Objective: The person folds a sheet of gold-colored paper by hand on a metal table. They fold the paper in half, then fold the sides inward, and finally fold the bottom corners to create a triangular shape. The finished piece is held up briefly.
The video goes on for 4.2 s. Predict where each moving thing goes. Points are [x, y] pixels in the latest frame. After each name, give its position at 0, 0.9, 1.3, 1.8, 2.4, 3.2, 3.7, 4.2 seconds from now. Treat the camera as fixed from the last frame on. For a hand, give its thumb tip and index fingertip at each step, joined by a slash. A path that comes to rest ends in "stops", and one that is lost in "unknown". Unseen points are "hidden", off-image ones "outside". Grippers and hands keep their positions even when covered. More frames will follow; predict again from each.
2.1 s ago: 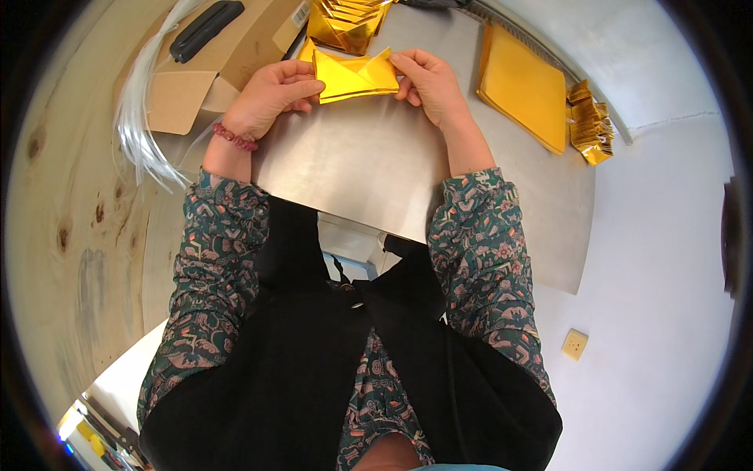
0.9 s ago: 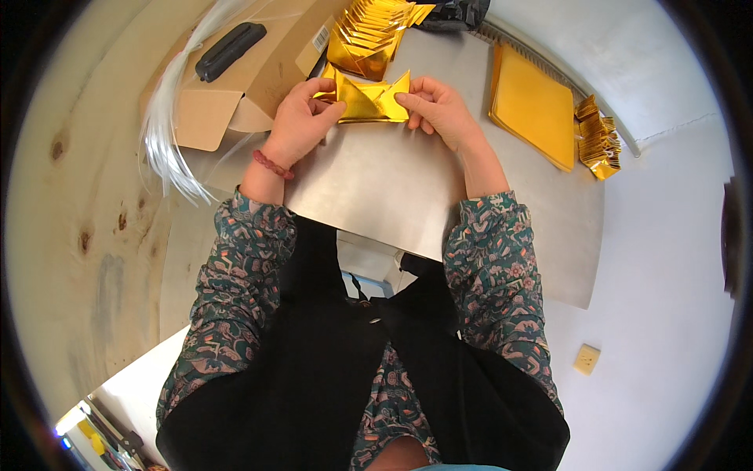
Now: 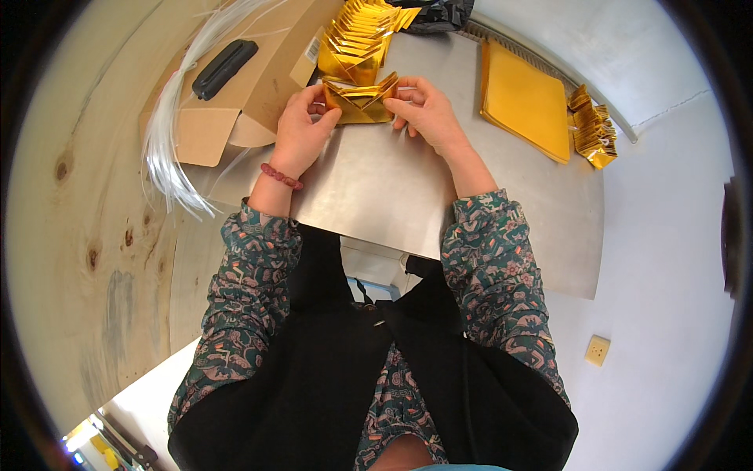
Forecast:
folded gold paper ingot: [359, 106] [372, 96] [360, 101] [359, 103] [342, 89] stops
gold foil sheet with cream back: [526, 99] [526, 99] [526, 99] [526, 99] [539, 97] [526, 94] [489, 91] [461, 134]
left hand: [338, 111]/[327, 89] [348, 104]/[330, 76] [351, 118]/[344, 99] [351, 126]/[347, 113] [346, 110]/[344, 106] [328, 129]/[333, 121] [346, 140]/[354, 131] [344, 150]/[351, 140]
right hand: [385, 100]/[390, 92] [379, 88]/[383, 84] [373, 99]/[382, 84] [373, 109]/[387, 83] [492, 105]/[505, 82] [504, 110]/[504, 112] [490, 134]/[493, 130] [526, 162]/[516, 155]

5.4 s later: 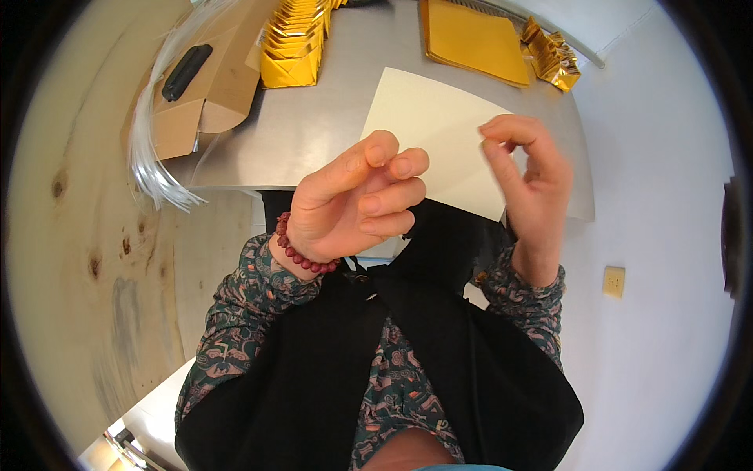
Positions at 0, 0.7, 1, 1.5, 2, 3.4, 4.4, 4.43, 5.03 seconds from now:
left hand: [357, 157]/[358, 161] [376, 146]/[394, 140] [382, 149]/[403, 145] [392, 158]/[409, 159] [355, 128]/[374, 131] [343, 132]/[362, 134] [414, 202]/[407, 186] [412, 203]/[406, 187] [392, 239]/[385, 230]
right hand: [485, 150]/[489, 140] [415, 153]/[419, 145] [423, 155]/[422, 148] [428, 164]/[433, 158] [450, 232]/[452, 226] [480, 183]/[469, 177] [425, 191]/[441, 175] [424, 192]/[439, 176] [396, 235]/[402, 225]

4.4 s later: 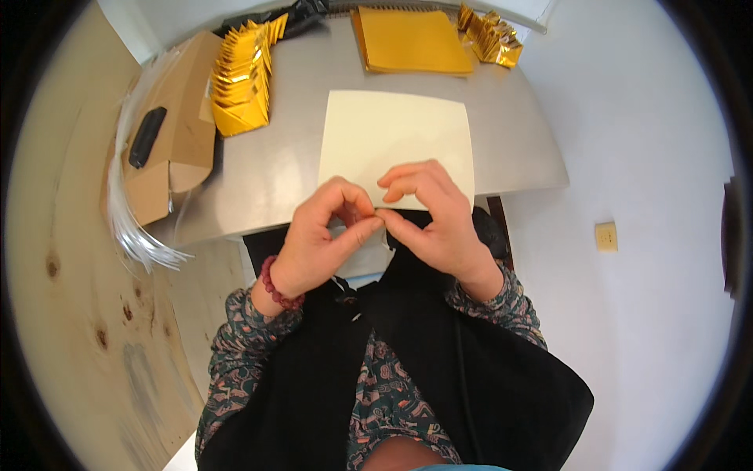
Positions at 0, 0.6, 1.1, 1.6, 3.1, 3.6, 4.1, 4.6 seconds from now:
left hand: [376, 225]/[366, 212] [369, 262]/[361, 254] [365, 281]/[358, 275] [373, 275]/[371, 277] [372, 262]/[368, 262] [376, 247]/[371, 243] [376, 250]/[369, 243] [376, 249]/[375, 248]
right hand: [384, 213]/[393, 195] [372, 257]/[374, 246] [366, 279]/[370, 268] [377, 273]/[378, 262] [377, 258]/[379, 248] [379, 242]/[379, 229] [377, 243]/[377, 233] [381, 245]/[384, 232]

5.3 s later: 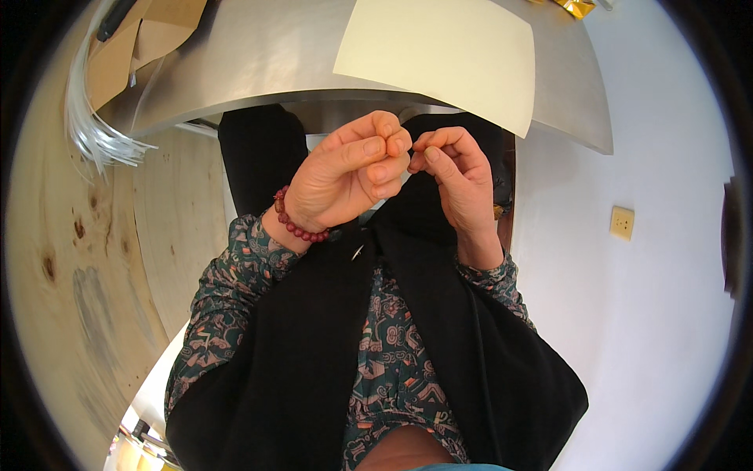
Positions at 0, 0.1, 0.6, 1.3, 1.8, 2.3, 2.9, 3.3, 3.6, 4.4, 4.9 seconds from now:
gold foil sheet with cream back: [440, 52] [440, 52] [440, 52] [443, 43] [448, 24] [448, 40] [457, 31] [469, 28] [460, 30] [453, 22] [452, 19]
left hand: [373, 137]/[374, 138] [372, 138]/[372, 136] [377, 143]/[375, 155] [375, 87]/[387, 61] [411, 43]/outside [424, 10]/outside [420, 14]/outside outside outside outside outside
right hand: [429, 152]/[427, 143] [427, 152]/[426, 144] [421, 157]/[426, 143] [462, 98]/[459, 79] [488, 55]/[481, 50] [477, 84]/[472, 80] [519, 41]/[524, 38] [523, 33]/[523, 35] [534, 44]/[536, 23] [566, 66]/[560, 66] [566, 64]/[560, 66]

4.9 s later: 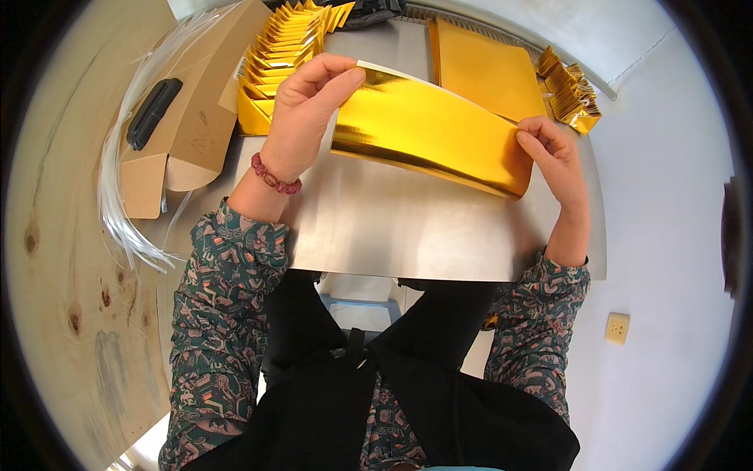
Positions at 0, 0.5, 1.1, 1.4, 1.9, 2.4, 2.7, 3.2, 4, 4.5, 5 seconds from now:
gold foil sheet with cream back: [431, 128] [431, 126] [426, 126] [430, 121] [429, 119] [429, 119] [425, 118] [423, 120] [430, 186] [430, 182] [438, 182]
left hand: [353, 76]/[360, 68] [357, 75]/[360, 69] [352, 73]/[354, 65] [333, 68]/[336, 57] [319, 63]/[327, 59] [314, 62]/[322, 57] [325, 66]/[330, 60] [338, 67]/[343, 60] [359, 153]/[357, 143] [376, 168]/[399, 160] [382, 169]/[400, 156]
right hand: [519, 135]/[516, 138] [519, 135]/[515, 137] [521, 136]/[515, 135] [519, 136]/[515, 133] [518, 132]/[514, 122] [517, 131]/[514, 123] [517, 133]/[516, 128] [518, 135]/[518, 130] [496, 174]/[495, 171] [484, 151]/[485, 140] [393, 233]/[406, 184]

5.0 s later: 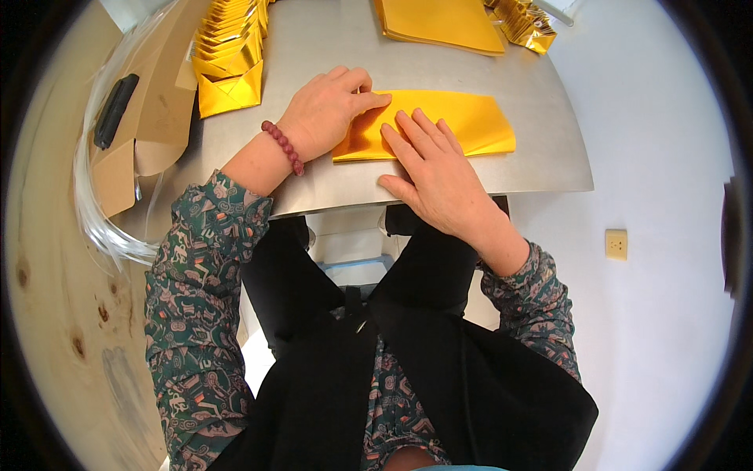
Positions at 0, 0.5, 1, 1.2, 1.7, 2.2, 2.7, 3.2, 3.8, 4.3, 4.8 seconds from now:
gold foil sheet with cream back: [421, 121] [416, 119] [414, 123] [413, 122] [419, 126] [408, 123] [414, 109] [408, 105] [405, 107] [411, 103] [404, 105]
left hand: [360, 114]/[377, 99] [372, 141]/[376, 96] [373, 151]/[379, 98] [374, 151]/[379, 98] [376, 148]/[382, 96] [396, 200]/[393, 141] [348, 181]/[345, 142] [376, 120]/[377, 93] [372, 132]/[370, 83] stops
right hand: [378, 180]/[386, 127] [385, 206]/[389, 146] [477, 149]/[482, 120] [422, 119]/[419, 89] [400, 132]/[394, 95] [396, 126]/[387, 92] [399, 116]/[390, 87] [394, 111]/[386, 81] [386, 114]/[384, 77] [383, 179]/[391, 126] [462, 151]/[474, 121]

